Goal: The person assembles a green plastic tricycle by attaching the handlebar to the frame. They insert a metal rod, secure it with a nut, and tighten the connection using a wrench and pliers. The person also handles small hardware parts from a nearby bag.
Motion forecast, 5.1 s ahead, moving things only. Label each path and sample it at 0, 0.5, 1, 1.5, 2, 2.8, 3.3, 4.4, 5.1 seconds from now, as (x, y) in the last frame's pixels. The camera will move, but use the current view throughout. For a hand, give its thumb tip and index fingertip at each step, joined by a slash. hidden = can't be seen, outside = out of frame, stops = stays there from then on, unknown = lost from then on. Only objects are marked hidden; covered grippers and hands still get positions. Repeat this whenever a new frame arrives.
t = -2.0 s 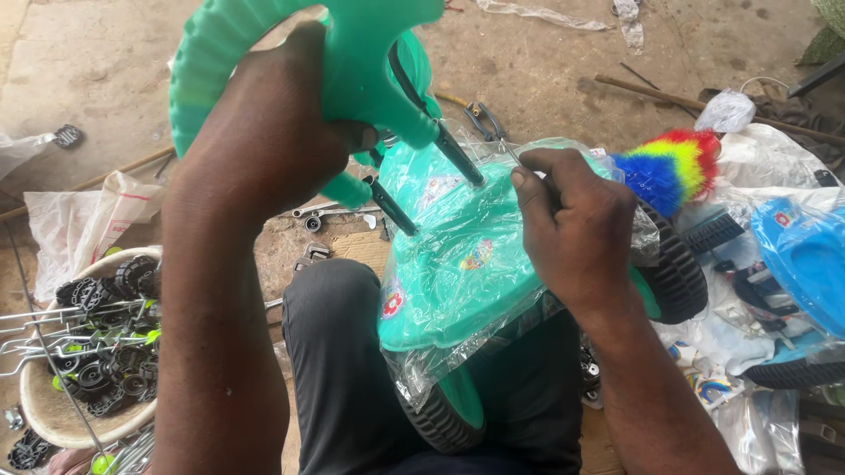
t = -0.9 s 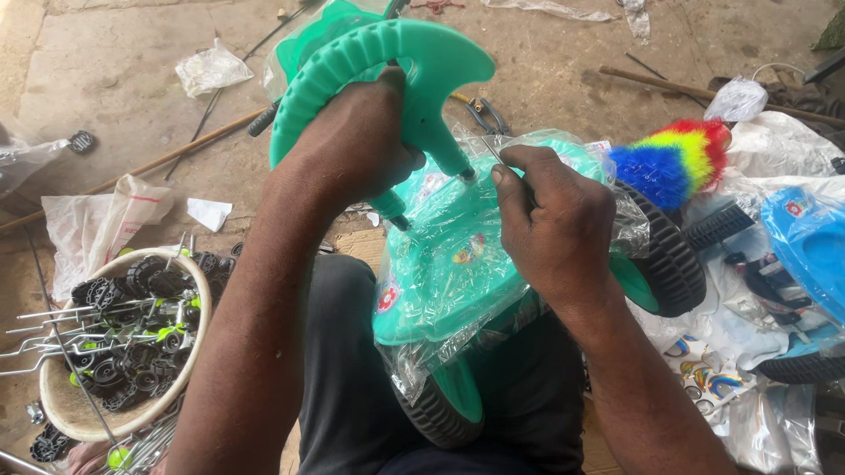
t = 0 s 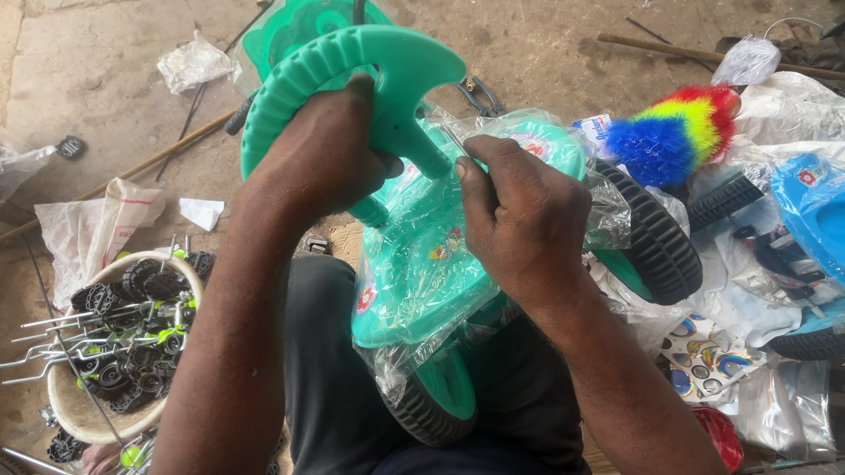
green plastic tricycle: (428, 227) (437, 225) (439, 220) (422, 235) (400, 240) (335, 168) (331, 127) stops
green ribbed plastic backrest: (354, 92) (360, 95) (362, 93) (358, 97) (349, 96) (351, 110) (356, 165) (357, 158) (357, 156)
thin metal bolt: (454, 140) (471, 155) (432, 140) (408, 141) hidden hidden hidden hidden hidden
left hand: (392, 170)/(373, 107) (398, 172)/(373, 103) (401, 173)/(372, 109) (394, 174)/(373, 115) (379, 148)/(367, 106) (382, 127)/(380, 117) (374, 174)/(371, 159) (371, 171)/(369, 156) (374, 173)/(375, 153)
right hand: (465, 163)/(472, 146) (475, 164)/(475, 141) (447, 164)/(452, 146) (427, 160)/(431, 149) (399, 149)/(410, 144) (398, 127)/(404, 133) (391, 174)/(379, 173) (385, 170)/(375, 172) (390, 168)/(384, 164)

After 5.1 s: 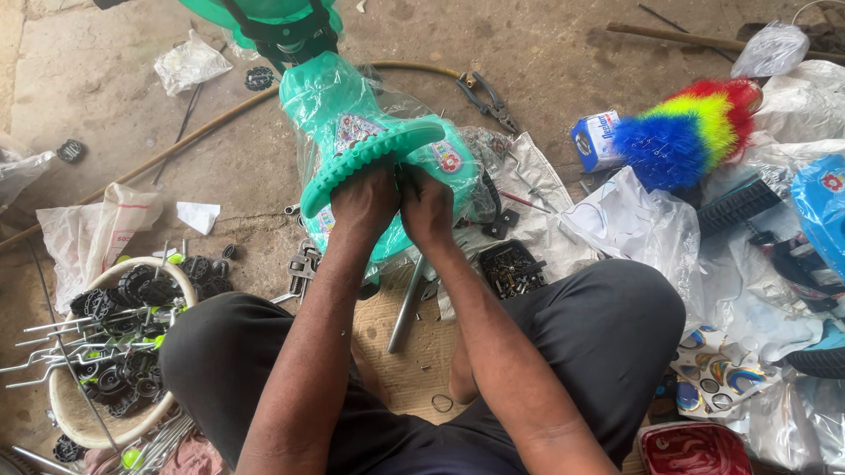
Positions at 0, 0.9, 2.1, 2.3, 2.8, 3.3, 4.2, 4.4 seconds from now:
left hand: (390, 173)/(390, 153) (400, 171)/(394, 151) (333, 200)/(314, 156) (324, 195)/(322, 166) (384, 209)/(385, 178) (393, 175)/(385, 157) stops
right hand: (405, 167)/(399, 163) (409, 163)/(400, 163) (406, 164)/(400, 168) (402, 166)/(396, 170) (397, 171)/(391, 176) (402, 175)/(394, 183) (404, 171)/(397, 171) (404, 174)/(396, 178)

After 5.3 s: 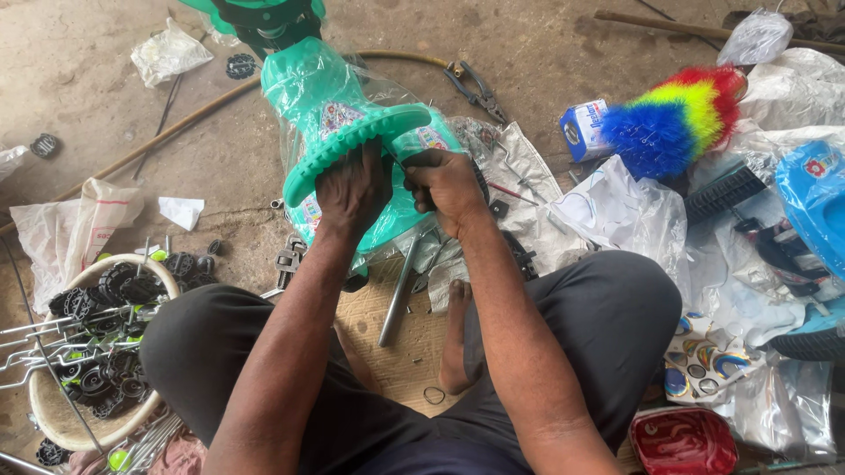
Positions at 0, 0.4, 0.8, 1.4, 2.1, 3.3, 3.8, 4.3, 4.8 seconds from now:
green ribbed plastic backrest: (357, 142) (359, 144) (360, 148) (377, 143) (368, 152) (372, 151) (369, 157) (372, 154) (375, 151)
dark-handled pliers: (475, 91) (475, 91) (475, 91) (491, 93) (496, 201) (441, 186) (479, 251) (473, 259) (444, 189)
left hand: (387, 157)/(377, 140) (390, 171)/(394, 157) (399, 168)/(398, 159) (405, 143)/(397, 118) (405, 155)/(399, 135) (403, 156)/(401, 139) (402, 157)/(401, 145) stops
right hand: (409, 171)/(406, 169) (407, 174)/(405, 170) (526, 104)/(524, 104) (509, 127)/(524, 111) (499, 219)/(480, 208) (501, 202)/(496, 194) (514, 217)/(505, 212) (521, 230)/(507, 219) (498, 194)/(489, 182)

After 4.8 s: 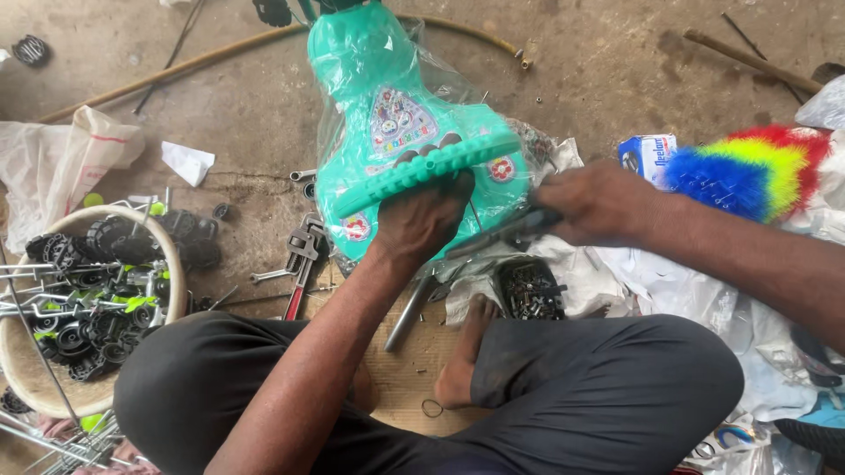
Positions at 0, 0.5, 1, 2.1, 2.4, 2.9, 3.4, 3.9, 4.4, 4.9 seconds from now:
green plastic tricycle: (393, 115) (393, 115) (393, 115) (393, 115) (393, 115) (393, 115) (393, 115) (370, 106) (325, 113) (307, 96)
green ribbed plastic backrest: (426, 170) (422, 176) (423, 166) (416, 159) (421, 166) (426, 172) (447, 165) (441, 161) (349, 213) (340, 170)
dark-handled pliers: (499, 237) (512, 315) (515, 309) (492, 226) (496, 236) (514, 327) (437, 293) stops
left hand: (455, 188)/(455, 173) (457, 182)/(456, 165) (457, 181)/(455, 161) (457, 181)/(458, 163) (456, 187)/(454, 173) (457, 189)/(457, 175) (432, 222)/(420, 181) (443, 176)/(438, 149) (318, 223)/(330, 179) (322, 149)/(327, 132)
right hand: (546, 241)/(540, 225) (552, 262)/(535, 255) (554, 268)/(541, 256) (551, 248)/(533, 238) (549, 255)/(538, 246) (547, 304)/(534, 290) (496, 251)/(502, 245) (457, 165)/(451, 164) (381, 172)/(377, 163) (383, 154)/(377, 148)

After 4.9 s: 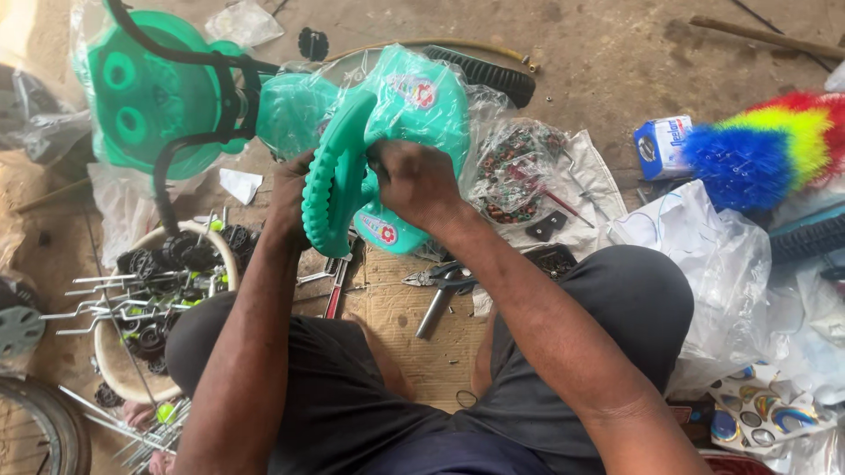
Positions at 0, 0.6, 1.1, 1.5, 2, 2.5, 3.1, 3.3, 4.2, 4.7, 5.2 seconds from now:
green plastic tricycle: (323, 125) (324, 127) (319, 117) (344, 111) (384, 95) (413, 90) stops
green ribbed plastic backrest: (337, 172) (348, 170) (352, 156) (393, 136) (471, 96) (491, 89) (497, 103) (491, 95) (512, 90) (504, 92) (502, 94)
thin metal bolt: hidden hidden hidden hidden (506, 85) (531, 84) (536, 89) (537, 79) (552, 67) (542, 69) (542, 69)
dark-handled pliers: (442, 278) (442, 278) (442, 278) (442, 278) (442, 278) (442, 278) (442, 278) (442, 278) (442, 278) (442, 278) (469, 299)
left hand: (333, 165)/(338, 151) (354, 168)/(358, 157) (365, 160)/(366, 136) (392, 123)/(401, 112) (488, 106)/(465, 82) (507, 93)/(496, 55) (483, 68)/(495, 70) (502, 53)/(506, 74) (526, 93)/(547, 92) (523, 91)/(535, 88) (521, 91)/(535, 88)
right hand: (378, 160)/(373, 156) (389, 160)/(387, 157) (398, 150)/(393, 145) (428, 125)/(422, 119) (554, 39)/(513, 52) (595, 33)/(543, 43) (601, 37)/(534, 50) (601, 23)/(532, 38) (619, 39)/(558, 55) (528, 233)/(528, 230) (487, 325)/(493, 307)

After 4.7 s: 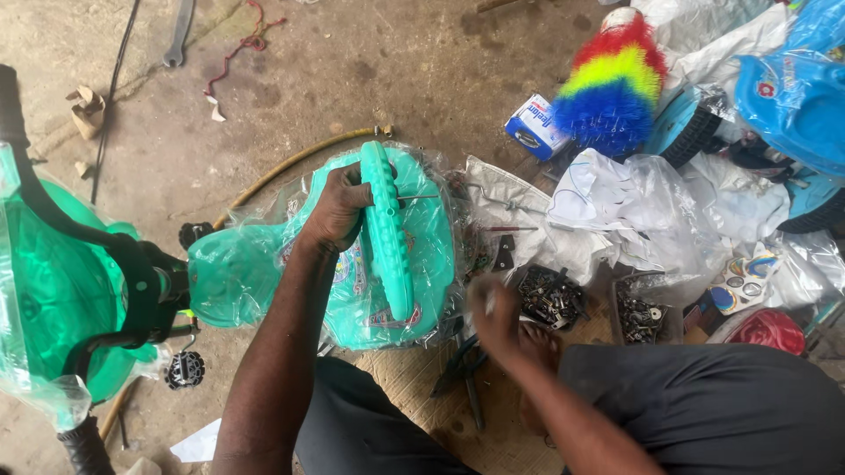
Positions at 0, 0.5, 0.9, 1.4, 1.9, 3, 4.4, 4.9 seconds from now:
green plastic tricycle: (297, 267) (297, 267) (297, 267) (297, 267) (297, 267) (311, 326) (306, 290) (277, 403)
green ribbed plastic backrest: (385, 231) (385, 228) (388, 234) (385, 262) (384, 272) (419, 262) (376, 261) (322, 357)
dark-handled pliers: (459, 365) (460, 363) (539, 303) (474, 257) (480, 268) (496, 236) stops
left hand: (389, 193)/(394, 177) (386, 192)/(393, 176) (387, 197)/(394, 181) (384, 225)/(390, 207) (383, 236)/(391, 216) (422, 272)/(393, 228) (421, 335)/(363, 298) (317, 451)/(250, 424)
right hand: (474, 288)/(470, 281) (489, 369)/(480, 348) (532, 351)/(520, 315) (444, 286)/(451, 277) (442, 298)/(444, 294) (429, 245)/(432, 235) (394, 231)/(397, 233) (353, 338)/(356, 339)

